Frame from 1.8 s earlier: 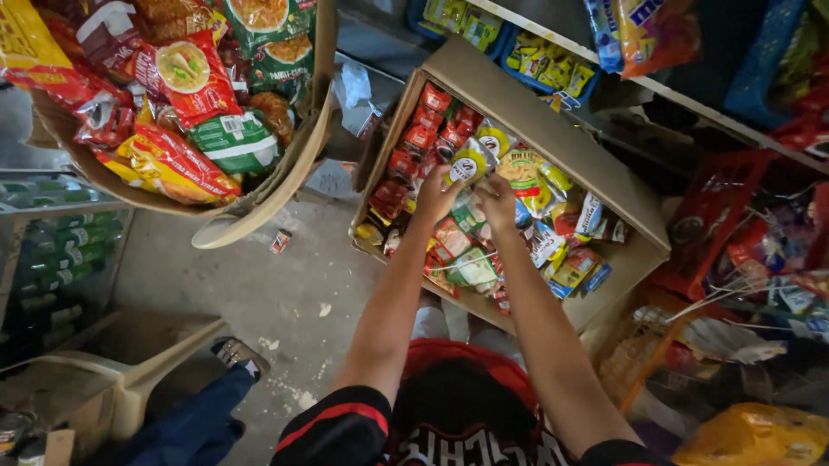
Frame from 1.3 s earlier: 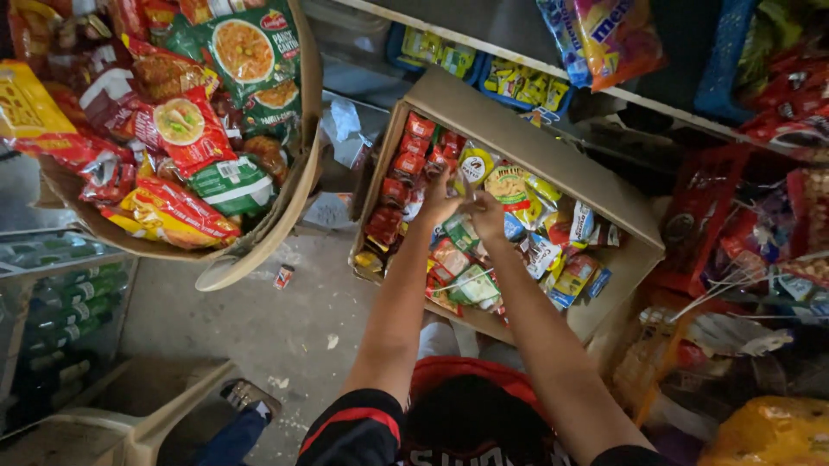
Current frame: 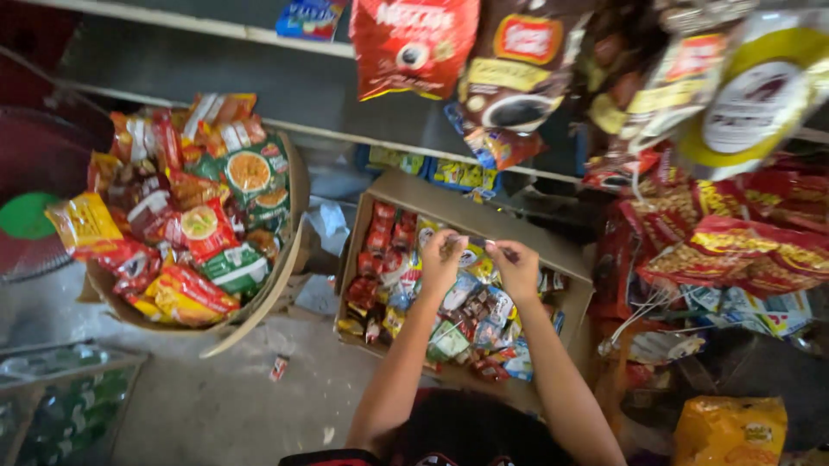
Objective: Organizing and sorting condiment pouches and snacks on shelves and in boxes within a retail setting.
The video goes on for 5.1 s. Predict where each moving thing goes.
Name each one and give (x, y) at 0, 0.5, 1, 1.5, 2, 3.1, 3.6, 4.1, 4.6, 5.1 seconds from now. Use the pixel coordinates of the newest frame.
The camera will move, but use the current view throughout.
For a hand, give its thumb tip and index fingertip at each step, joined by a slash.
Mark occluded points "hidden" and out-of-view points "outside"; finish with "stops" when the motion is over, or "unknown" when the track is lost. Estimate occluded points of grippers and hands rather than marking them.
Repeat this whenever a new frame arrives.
yellow and silver Patis pouch: (474, 250) (572, 227) (799, 169) outside outside (818, 82) (763, 115) stops
left hand: (464, 239)/(460, 234) (563, 202)/(555, 197) (788, 114)/(765, 108) outside outside/(818, 9) (794, 58)/(751, 30) (665, 161)/(651, 143) (483, 236)/(476, 229) (436, 243)/(431, 239) (436, 240)/(426, 224)
right hand: (490, 247)/(492, 245) (596, 218)/(601, 210) outside outside outside outside (718, 155)/(771, 144) (520, 243)/(537, 234) (456, 252)/(455, 245) (452, 245)/(464, 229)

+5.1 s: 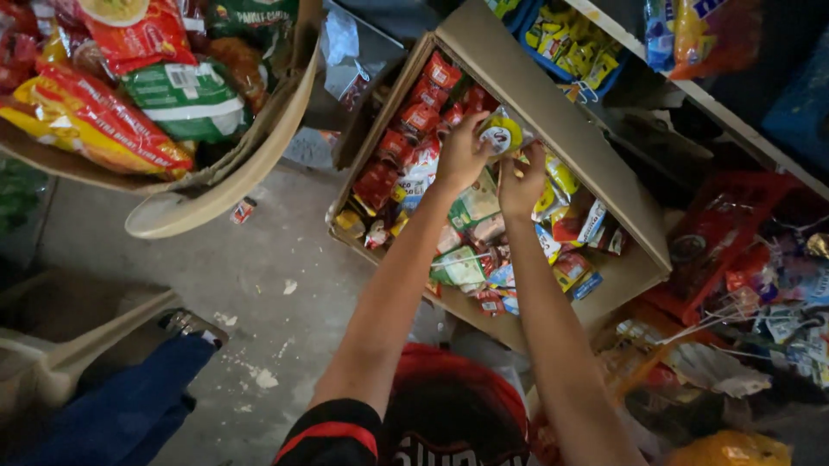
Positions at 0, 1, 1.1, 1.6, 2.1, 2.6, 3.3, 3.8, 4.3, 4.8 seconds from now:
yellow and silver Patis pouch: (499, 136) (511, 164) (518, 169) (547, 178) (718, 287) outside hidden hidden hidden hidden
left hand: (490, 143)/(485, 113) (504, 152)/(495, 141) (510, 157)/(500, 148) (534, 163)/(519, 145) (720, 288)/(703, 261) outside unknown
right hand: (507, 155)/(532, 138) (532, 163)/(532, 167) (541, 168)/(543, 171) (580, 171)/(581, 174) (763, 273)/(796, 258) outside unknown

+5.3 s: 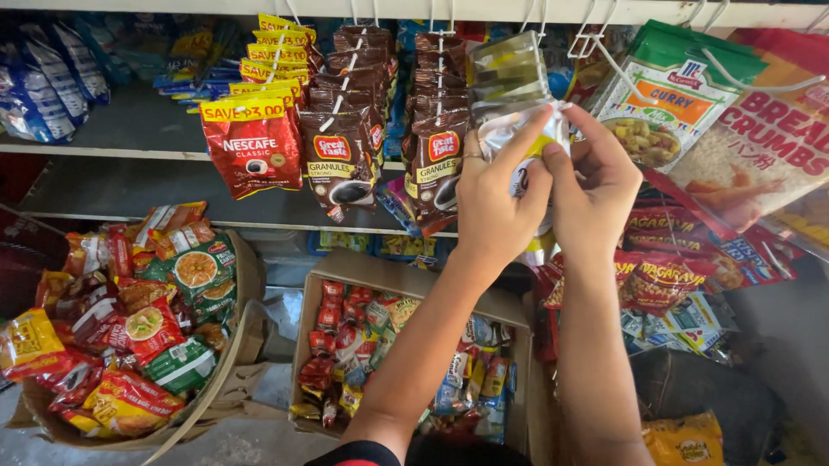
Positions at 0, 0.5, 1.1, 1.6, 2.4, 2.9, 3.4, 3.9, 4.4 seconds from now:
yellow and silver Patis pouch: (528, 171) (517, 167) (491, 178) stops
yellow and silver Patis pouch: hidden hidden hidden hidden hidden hidden hidden (429, 348) (424, 325)
left hand: (538, 161)/(550, 109) (520, 180)/(525, 131) (497, 254)/(488, 221) (398, 303)/(394, 291) (414, 338)/(408, 328) (420, 349)/(412, 336) (417, 348)/(411, 338) (416, 344)/(410, 332) (404, 338)/(405, 319)
right hand: (551, 147)/(568, 112) (540, 160)/(557, 135) (538, 241)/(572, 224) (443, 300)/(450, 294) (442, 345)/(439, 336) (432, 337)/(433, 338) (434, 343)/(438, 343) (445, 333)/(445, 343) (417, 330)/(435, 316)

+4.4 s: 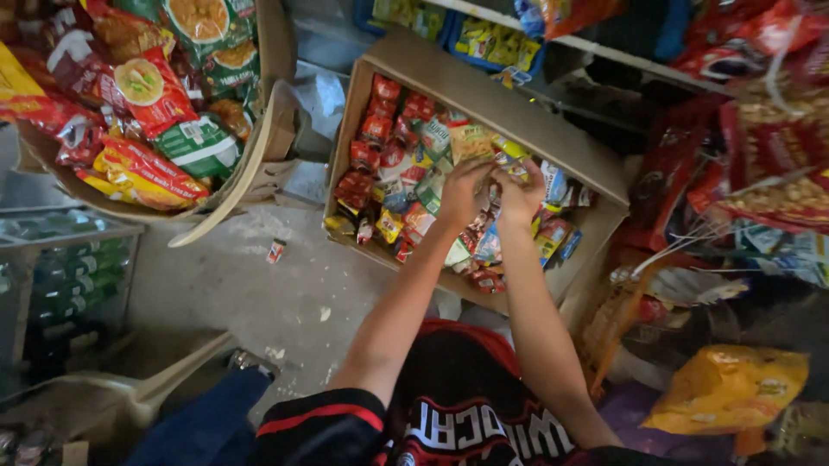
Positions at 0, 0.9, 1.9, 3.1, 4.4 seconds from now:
yellow and silver Patis pouch: (512, 170) (627, 221) outside outside hidden
left hand: (485, 184)/(493, 160) (630, 185)/(627, 181) unknown
right hand: (497, 172)/(523, 159) (696, 194)/(695, 188) unknown

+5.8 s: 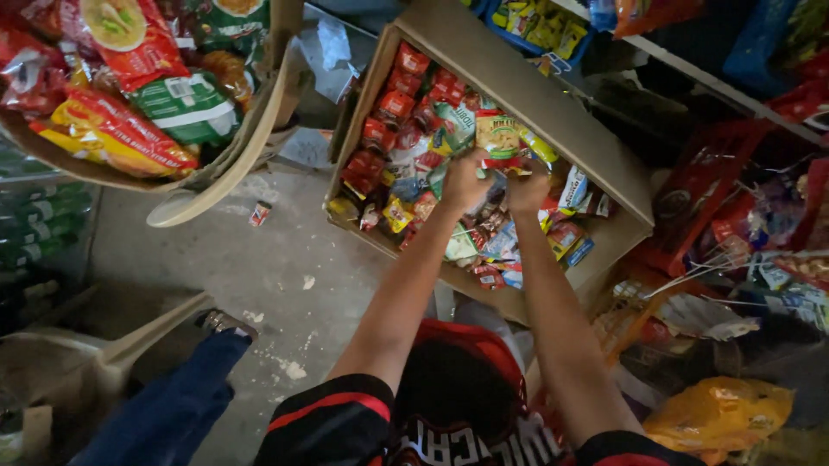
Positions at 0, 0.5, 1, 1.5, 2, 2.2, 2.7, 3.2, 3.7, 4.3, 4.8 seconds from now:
yellow and silver Patis pouch: hidden hidden hidden hidden (534, 187) (535, 193) (588, 188) outside hidden hidden hidden
left hand: (493, 173)/(486, 155) (531, 175)/(524, 151) (518, 176)/(522, 152) (508, 191)/(532, 184) (526, 175)/(524, 169) (532, 181)/(525, 181) (590, 175)/(580, 177) outside unknown
right hand: (512, 168)/(521, 157) (525, 176)/(536, 168) (520, 195)/(528, 186) (516, 216)/(520, 194) (543, 197)/(548, 203) (546, 194)/(551, 192) (602, 184)/(618, 171) outside unknown

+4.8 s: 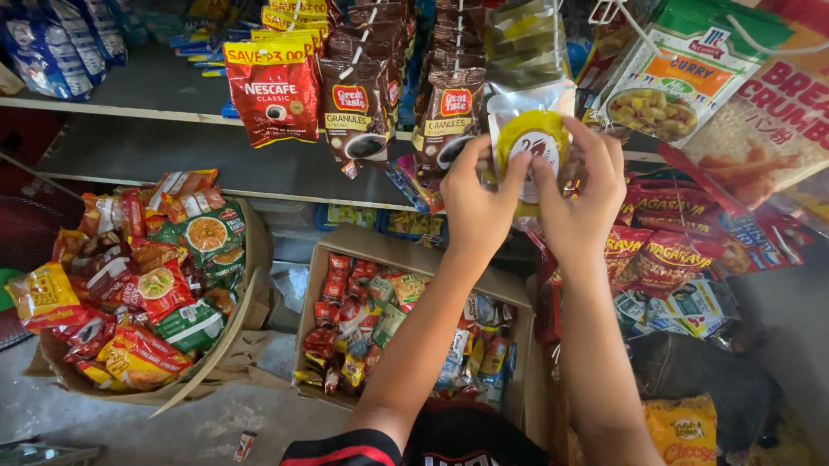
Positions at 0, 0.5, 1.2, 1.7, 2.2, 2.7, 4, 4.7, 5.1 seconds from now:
left hand: (526, 153)/(504, 140) (500, 203)/(477, 174) (480, 222)/(451, 178) (503, 208)/(469, 164) (515, 183)/(473, 137) (516, 162)/(482, 133) (513, 180)/(474, 132) (502, 180)/(490, 150) (506, 177)/(493, 144)
right hand: (541, 162)/(567, 120) (553, 212)/(594, 177) (612, 233)/(669, 196) (563, 210)/(622, 160) (537, 172)/(579, 128) (530, 160)/(563, 122) (534, 158)/(555, 125) (540, 158)/(563, 125) (546, 156)/(577, 120)

